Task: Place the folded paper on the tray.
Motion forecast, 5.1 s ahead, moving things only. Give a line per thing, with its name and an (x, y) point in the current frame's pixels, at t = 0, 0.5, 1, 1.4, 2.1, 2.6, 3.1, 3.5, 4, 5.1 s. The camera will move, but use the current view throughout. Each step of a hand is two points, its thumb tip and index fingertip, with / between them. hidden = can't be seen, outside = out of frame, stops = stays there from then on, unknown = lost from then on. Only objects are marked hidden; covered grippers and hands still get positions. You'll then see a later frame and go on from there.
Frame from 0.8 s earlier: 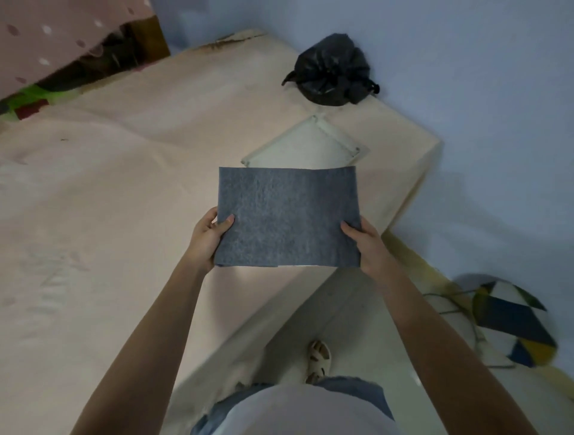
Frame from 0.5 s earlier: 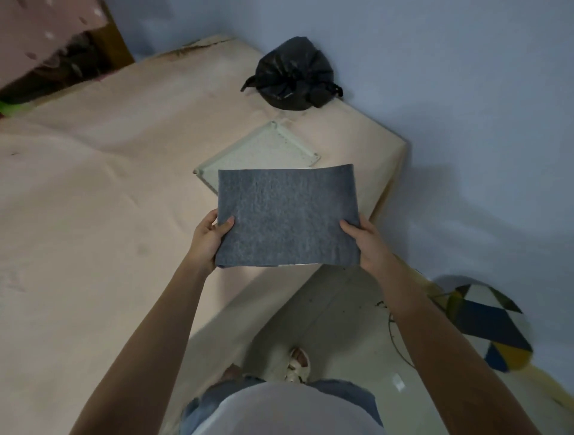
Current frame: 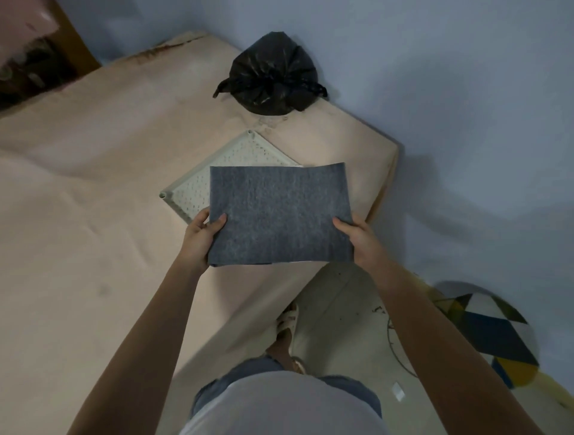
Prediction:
folded grey-blue paper: (280, 215) (257, 168) (247, 159) (237, 166) (236, 176) (236, 172) (234, 170) (233, 177) stops
left hand: (227, 213)/(225, 206) (213, 184)/(211, 181) (206, 183)/(202, 181) (198, 195)/(195, 192) (199, 209)/(191, 210) (199, 205)/(177, 197) (206, 211)/(187, 204) (221, 188)/(195, 186) (215, 188)/(184, 191) (236, 221)/(208, 192)
right hand: (331, 217)/(329, 209) (302, 164)/(297, 159) (280, 144)/(276, 144) (263, 149)/(258, 146) (264, 163)/(263, 160) (265, 162)/(269, 155) (263, 158)/(267, 142) (242, 169)/(233, 154) (250, 162)/(247, 143) (267, 197)/(241, 169)

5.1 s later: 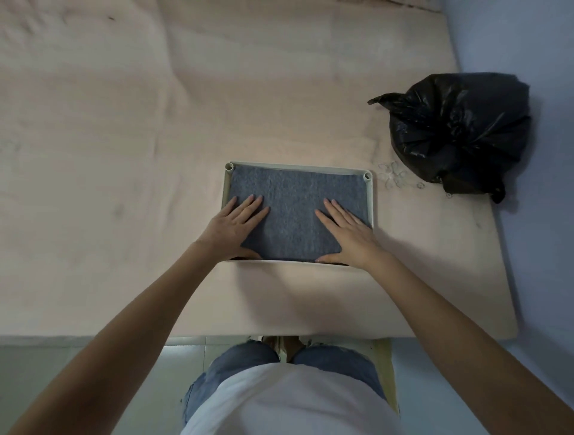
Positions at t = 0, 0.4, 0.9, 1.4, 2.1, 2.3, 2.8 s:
pale rectangular plastic tray: (298, 213) (298, 213) (297, 214) (289, 210) stops
left hand: (264, 254)/(266, 203) (250, 250)/(251, 204) (241, 241)/(214, 216) (230, 235)/(206, 211) (223, 242)/(204, 213) (223, 241)/(204, 212) (210, 217)/(193, 200)
right hand: (314, 259)/(318, 206) (337, 248)/(338, 212) (353, 246)/(374, 222) (344, 243)/(362, 219) (345, 243)/(356, 221) (345, 244)/(356, 221) (360, 231)/(373, 214)

